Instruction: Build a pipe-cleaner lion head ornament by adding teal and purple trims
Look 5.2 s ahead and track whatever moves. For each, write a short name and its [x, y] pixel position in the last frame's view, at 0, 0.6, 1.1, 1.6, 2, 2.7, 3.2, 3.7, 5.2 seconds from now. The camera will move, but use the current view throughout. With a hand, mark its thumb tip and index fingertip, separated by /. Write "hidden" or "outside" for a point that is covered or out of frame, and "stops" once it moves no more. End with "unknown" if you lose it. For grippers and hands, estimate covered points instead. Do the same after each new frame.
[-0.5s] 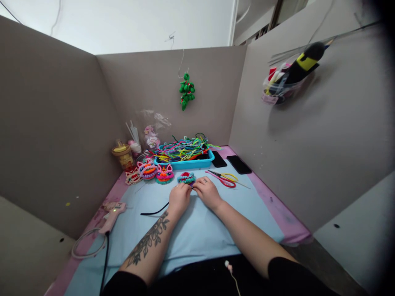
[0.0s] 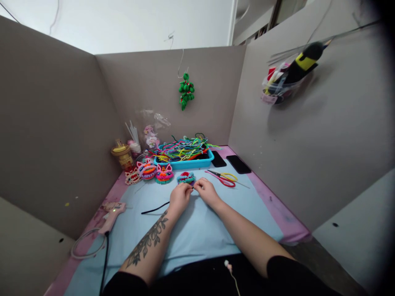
black pipe cleaner: [166, 204] [170, 209] [160, 209] [143, 224] [156, 208] [162, 196] [164, 195] [170, 200] [169, 198]
left hand: [191, 190]/[193, 191] [193, 187]/[194, 187] [185, 187]/[189, 186] [179, 195]/[178, 195] [185, 187]/[184, 188] [186, 189]/[187, 190] [188, 190]/[189, 191] [192, 187]/[194, 189] [190, 187]/[191, 189]
right hand: [195, 186]/[195, 189] [194, 184]/[197, 186] [199, 179]/[198, 180] [197, 181]/[197, 184] [195, 187]/[191, 183] [193, 189]/[189, 188] [194, 187]/[193, 190] [193, 182]/[196, 187] [192, 181]/[196, 186]

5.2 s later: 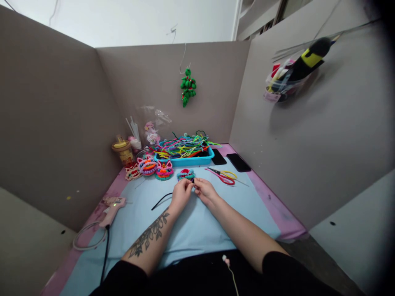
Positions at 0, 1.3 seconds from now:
black pipe cleaner: [169, 194] [157, 188]
left hand: [190, 184]/[191, 186] [177, 179]/[178, 181]
right hand: [192, 178]/[195, 183] [199, 179]/[200, 178]

